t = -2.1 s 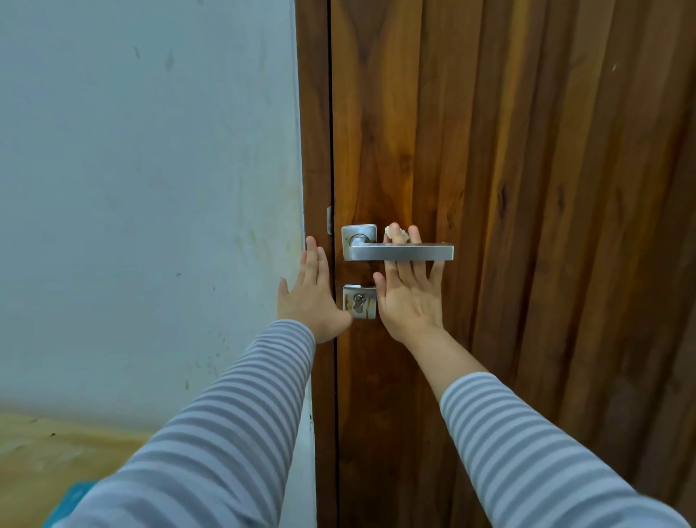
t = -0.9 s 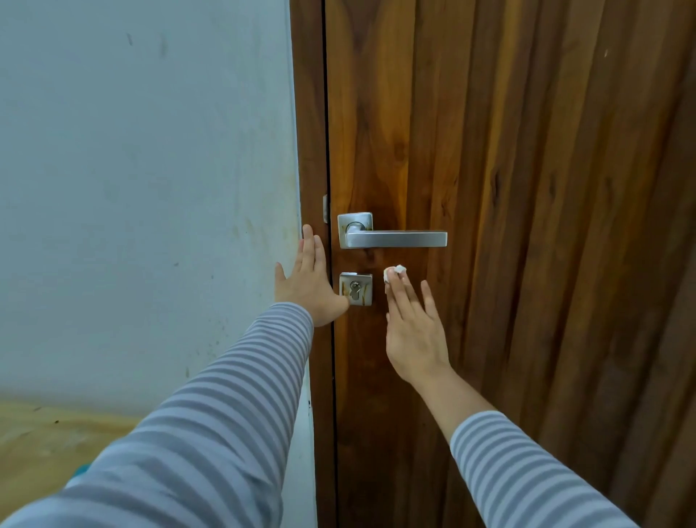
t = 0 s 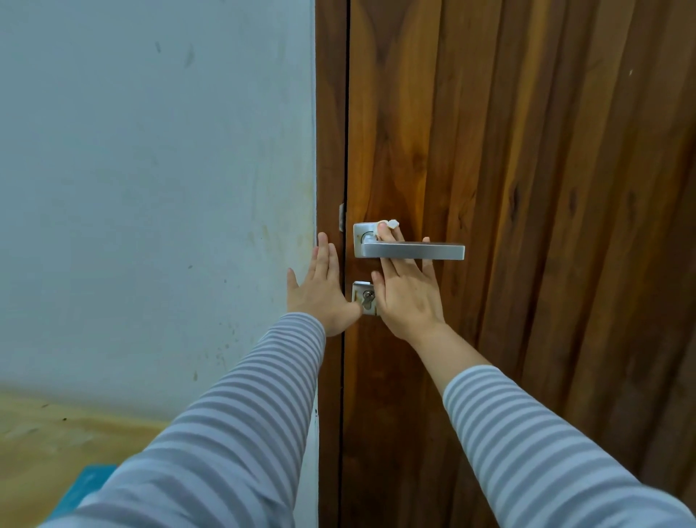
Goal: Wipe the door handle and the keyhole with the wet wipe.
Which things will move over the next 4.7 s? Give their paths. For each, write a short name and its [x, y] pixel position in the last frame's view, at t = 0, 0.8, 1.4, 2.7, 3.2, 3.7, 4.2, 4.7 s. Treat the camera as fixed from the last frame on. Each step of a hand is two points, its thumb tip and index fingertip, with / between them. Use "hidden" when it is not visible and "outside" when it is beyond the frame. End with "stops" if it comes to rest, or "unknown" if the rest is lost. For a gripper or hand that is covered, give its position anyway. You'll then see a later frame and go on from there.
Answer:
small crumpled wet wipe: [390, 224] [356, 259] [355, 217] [347, 264] [395, 274] [367, 268] [377, 261] [400, 264]
left hand: [359, 297]/[331, 241] [332, 291]/[326, 239] [326, 304]/[320, 246] [332, 308]/[320, 247] [326, 315]/[320, 249] [334, 318]/[321, 251] stops
right hand: [374, 272]/[379, 233] [358, 301]/[353, 266] [344, 254]/[348, 229] [332, 303]/[347, 263] [384, 310]/[395, 280] [367, 302]/[366, 273] [364, 298]/[379, 265] [391, 294]/[401, 271]

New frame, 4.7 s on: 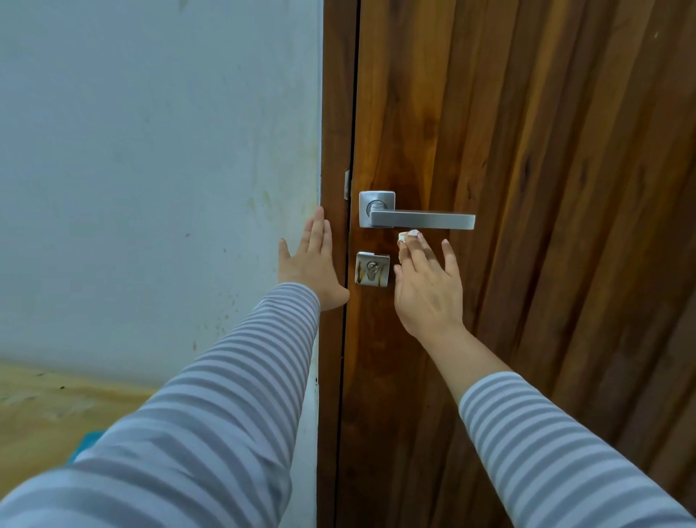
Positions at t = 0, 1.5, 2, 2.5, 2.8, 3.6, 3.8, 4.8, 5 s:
small crumpled wet wipe: [407, 235] [382, 258] [378, 312] [360, 253] [354, 261] [350, 282] [351, 287] [356, 295] [359, 311]
right hand: [397, 265]/[407, 243] [387, 264]/[386, 258] [386, 315]/[384, 305] [370, 251]/[370, 237] [365, 253]/[364, 256] [361, 282]/[361, 283] [364, 288]/[362, 285] [362, 301]/[359, 297] [367, 319]/[361, 309]

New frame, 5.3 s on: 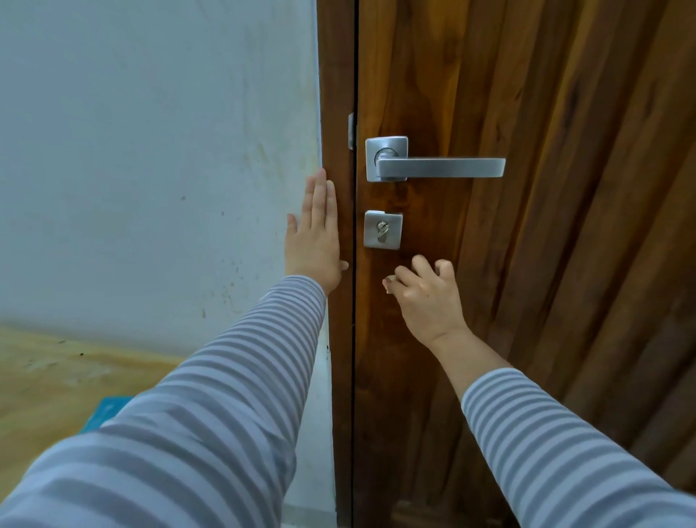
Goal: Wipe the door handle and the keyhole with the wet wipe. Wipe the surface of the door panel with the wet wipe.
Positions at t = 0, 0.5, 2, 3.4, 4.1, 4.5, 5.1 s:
small crumpled wet wipe: [389, 281] [483, 259] [469, 58] [444, 284] [514, 67] [499, 135] [477, 232]
left hand: [342, 261]/[323, 181] [352, 248]/[329, 194] [433, 251]/[430, 174] [451, 254]/[431, 177] [455, 220]/[477, 147] [460, 224]/[473, 157] [464, 227]/[469, 158]
right hand: [403, 291]/[393, 279] [490, 258]/[480, 248] [517, 88]/[482, 31] [460, 296]/[442, 269] [532, 50]/[522, 35] [506, 134]/[499, 124] [485, 241]/[478, 233]

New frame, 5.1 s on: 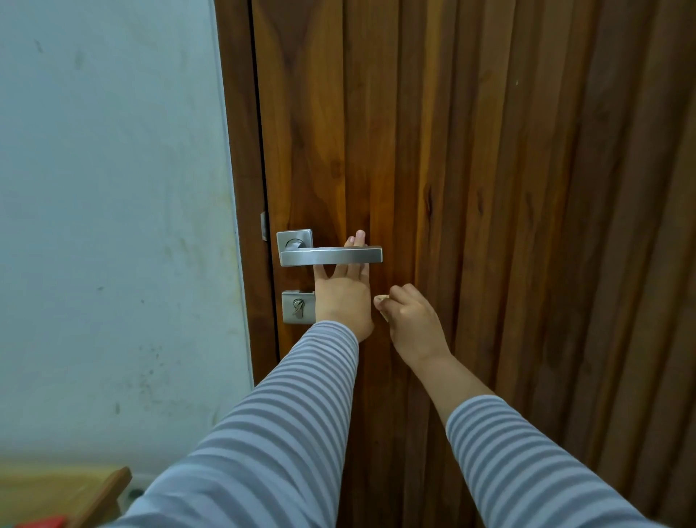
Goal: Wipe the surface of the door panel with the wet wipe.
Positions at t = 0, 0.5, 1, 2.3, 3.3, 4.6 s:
small crumpled wet wipe: [380, 304] [418, 271] [401, 185] [444, 258] [426, 231] [521, 172]
left hand: [367, 300]/[363, 244] [375, 302]/[372, 233] [367, 288]/[387, 225] [392, 296]/[399, 228] [403, 276]/[410, 221] [429, 251]/[439, 179]
right hand: [386, 311]/[380, 304] [424, 274]/[419, 266] [409, 167]/[408, 166] [450, 253]/[445, 255] [435, 237]/[424, 234] [505, 186]/[522, 156]

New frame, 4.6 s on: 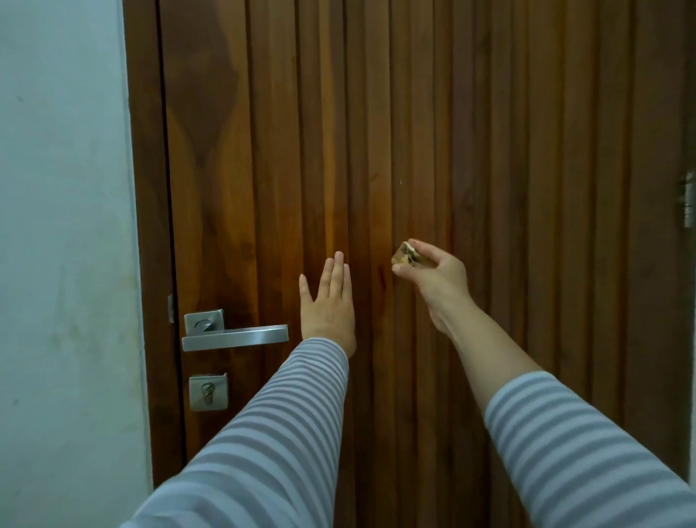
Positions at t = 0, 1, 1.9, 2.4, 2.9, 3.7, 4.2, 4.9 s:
small crumpled wet wipe: [406, 255] [354, 242] [358, 393] [375, 239] [374, 280] [389, 394] [405, 234] [399, 288]
left hand: [341, 324]/[343, 259] [337, 337]/[342, 262] [330, 328]/[342, 265] [337, 334]/[342, 264] [338, 332]/[342, 264] [337, 336]/[340, 266] [377, 325]/[374, 266] [372, 324]/[372, 268]
right hand: [393, 267]/[407, 241] [360, 237]/[358, 234] [367, 391]/[355, 386] [387, 232]/[375, 229] [384, 279]/[375, 276] [399, 387]/[384, 386] [421, 225]/[409, 223] [409, 290]/[398, 285]

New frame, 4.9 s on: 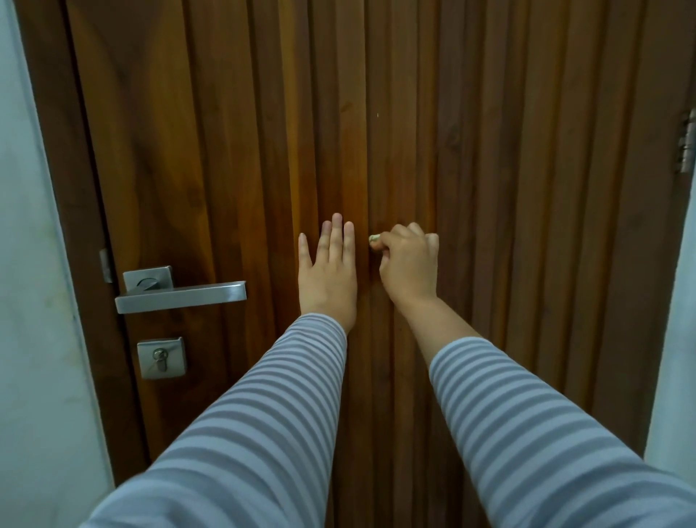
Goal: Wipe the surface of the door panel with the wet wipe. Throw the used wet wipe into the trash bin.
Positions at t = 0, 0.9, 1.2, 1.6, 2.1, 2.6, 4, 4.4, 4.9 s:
small crumpled wet wipe: [375, 242] [379, 333] [379, 366] [403, 240] [397, 212] [398, 276] [469, 377] [540, 458] outside
left hand: [346, 282]/[344, 218] [344, 287]/[344, 222] [345, 286]/[345, 222] [344, 290]/[344, 222] [345, 287]/[344, 221] [344, 289]/[343, 222] [380, 319]/[374, 260] [529, 450]/[514, 442] outside
right hand: [387, 244]/[375, 239] [393, 341]/[378, 334] [392, 371]/[375, 364] [419, 238]/[401, 226] [410, 210]/[398, 207] [416, 278]/[401, 269] [480, 388]/[469, 370] [549, 469]/[546, 443] outside

